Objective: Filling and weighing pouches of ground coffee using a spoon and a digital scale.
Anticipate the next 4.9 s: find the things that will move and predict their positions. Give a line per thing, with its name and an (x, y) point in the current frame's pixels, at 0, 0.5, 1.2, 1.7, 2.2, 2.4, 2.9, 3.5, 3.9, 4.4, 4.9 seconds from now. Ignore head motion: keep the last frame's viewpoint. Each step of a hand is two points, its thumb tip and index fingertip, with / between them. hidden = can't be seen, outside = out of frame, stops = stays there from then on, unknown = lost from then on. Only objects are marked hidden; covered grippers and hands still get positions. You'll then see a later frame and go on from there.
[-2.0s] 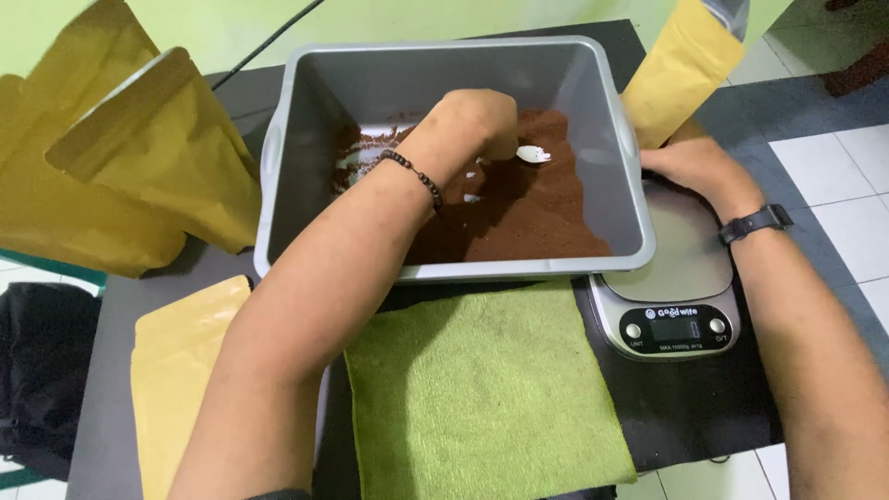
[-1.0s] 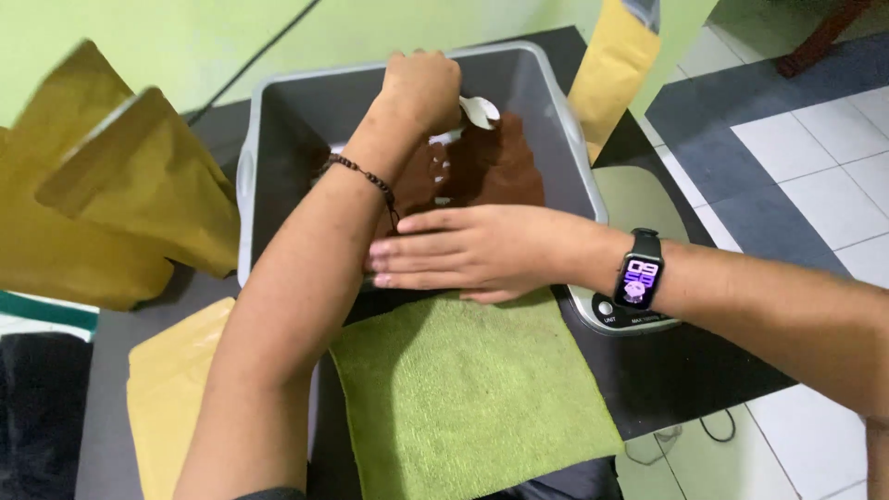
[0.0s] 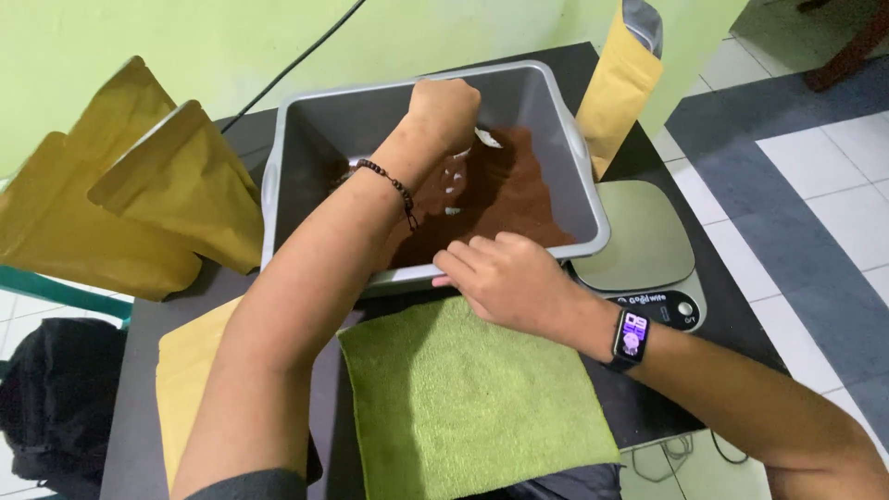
white plastic spoon: (485, 137) (477, 153) (491, 176) (488, 187) (530, 196) (515, 216) (514, 187) (500, 182) (498, 147) (514, 187) (502, 203)
gray plastic tub of ground coffee: (431, 178) (427, 195) stops
left hand: (454, 131)/(457, 133) (459, 155)/(440, 151) (458, 170)/(455, 165) (451, 180)/(451, 182) (496, 172)/(474, 183) (481, 196)/(470, 196) (482, 185)/(471, 187) (481, 167)/(465, 175) (472, 158)/(467, 171) (499, 182)/(477, 189) (487, 193)/(468, 192)
right hand: (435, 277)/(461, 276) (443, 296)/(462, 294) (415, 315)/(455, 294) (417, 310)/(449, 282) (418, 310)/(452, 290) stops

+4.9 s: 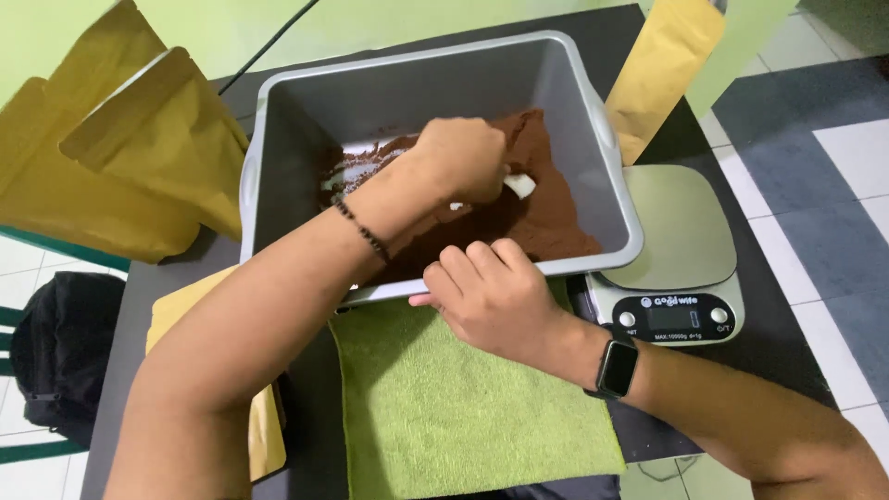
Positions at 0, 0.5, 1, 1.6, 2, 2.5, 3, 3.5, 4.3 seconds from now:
white plastic spoon: (518, 183) (512, 196) (518, 200) (533, 160) (524, 162) (533, 166) (524, 107) (527, 139) (526, 144)
left hand: (501, 171)/(481, 169) (503, 177)/(469, 194) (510, 183)/(469, 196) (518, 144)/(488, 152) (498, 149)/(473, 165) (499, 141)/(476, 151) (486, 113)/(488, 126) (481, 129)/(475, 147) (486, 139)/(481, 146)

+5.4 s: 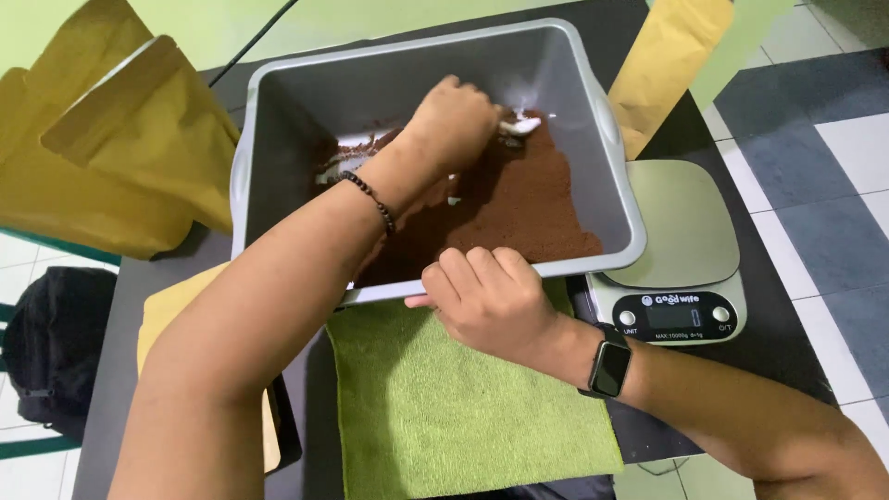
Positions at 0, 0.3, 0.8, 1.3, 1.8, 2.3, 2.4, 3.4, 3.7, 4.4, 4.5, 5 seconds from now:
white plastic spoon: (518, 126) (505, 117) (527, 155) (526, 181) (547, 158) (530, 162) (540, 223) (512, 101) (516, 131) (505, 122) (508, 135) (518, 195)
left hand: (474, 136)/(482, 128) (467, 121)/(472, 114) (476, 147)/(478, 152) (481, 179)/(486, 180) (496, 132)/(476, 148) (481, 146)/(469, 154) (497, 191)/(477, 197) (485, 101)/(478, 101) (481, 115)/(476, 121) (477, 126)/(469, 131) (473, 136)/(463, 141) (488, 171)/(486, 164)

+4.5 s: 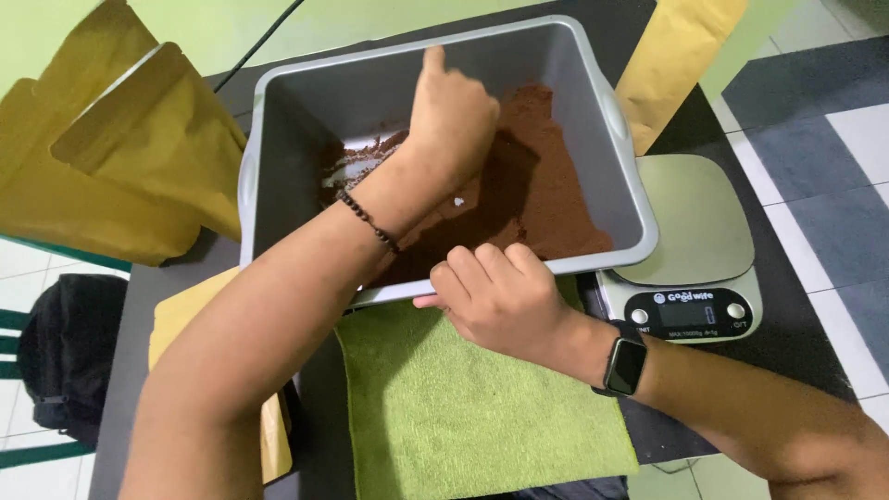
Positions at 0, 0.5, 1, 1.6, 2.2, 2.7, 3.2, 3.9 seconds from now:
white plastic spoon: (516, 130) (527, 192) (541, 159) (522, 113) (497, 95) (504, 161) stops
left hand: (480, 131)/(470, 136) (496, 167)/(493, 160) (500, 139)/(493, 141) (491, 109)/(498, 114) (453, 72)/(464, 74) (483, 135)/(553, 116) (421, 255)/(490, 263) (442, 454)/(356, 421)
right hand: (417, 301)/(465, 288) (416, 301)/(457, 281) (414, 299)/(463, 288) (415, 299)/(463, 288) (413, 299)/(464, 287) (413, 296)/(461, 287) (441, 266)/(446, 258) (465, 358)/(466, 310)

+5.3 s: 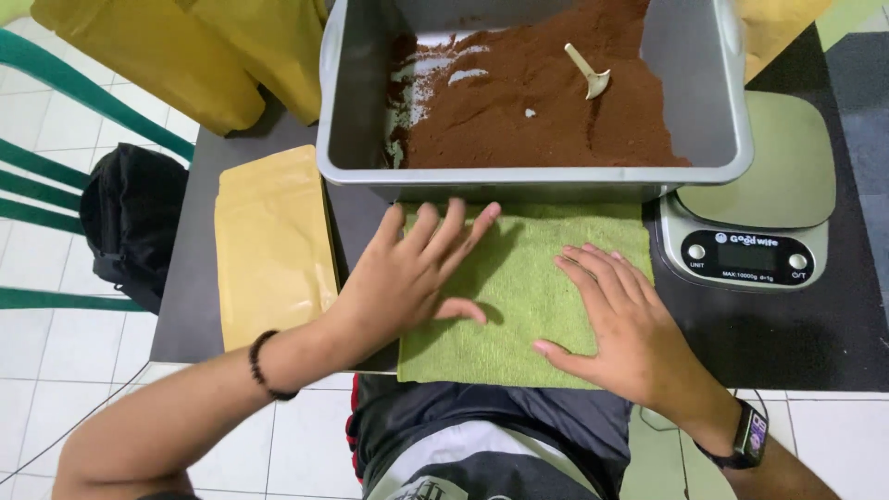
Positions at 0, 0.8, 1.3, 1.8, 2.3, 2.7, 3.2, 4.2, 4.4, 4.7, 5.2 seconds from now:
white plastic spoon: (589, 74) (589, 74) (589, 74) (589, 74) (589, 74) hidden hidden outside (611, 32) outside (610, 101)
left hand: (489, 326)/(494, 212) (494, 396)/(521, 292) (419, 412)/(438, 310) (399, 414)/(358, 389) (411, 460)/(410, 427) (600, 56)/(646, 26) (602, 68)/(593, 79) (562, 12)/outside (566, 50)/(568, 41) (549, 17)/(550, 14) (576, 79)/(560, 71)
right hand: (536, 350)/(558, 259) (592, 254)/(571, 276) (585, 288)/(602, 301) (552, 407)/(611, 366) (488, 233)/(508, 151) (498, 190)/(512, 171) (488, 195)/(519, 177) (491, 191)/(508, 155) (495, 187)/(507, 149) (500, 187)/(495, 143) (486, 201)/(492, 147)

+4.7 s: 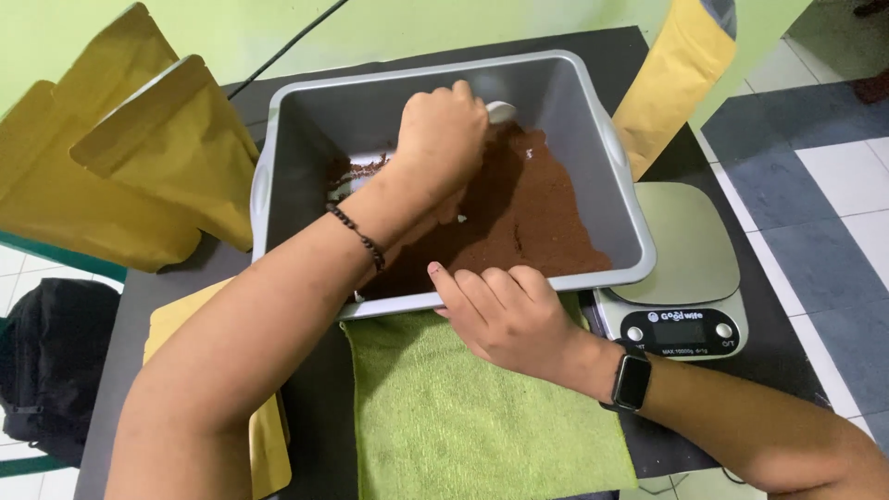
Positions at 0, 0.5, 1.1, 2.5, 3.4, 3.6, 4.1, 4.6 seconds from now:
white plastic spoon: (499, 111) (532, 208) (524, 148) (530, 145) (528, 173) (529, 126) (522, 142) (527, 160)
left hand: (467, 136)/(468, 133) (499, 190)/(484, 182) (498, 146)/(501, 140) (505, 142)/(486, 144) (500, 160)/(495, 168) (493, 134)/(491, 153) (486, 147)/(479, 162) (501, 139)/(495, 157)
right hand: (443, 307)/(432, 267) (433, 319)/(430, 270) (427, 319)/(434, 269) (448, 313)/(462, 271) (444, 308)/(474, 284) (444, 310)/(470, 282) stops

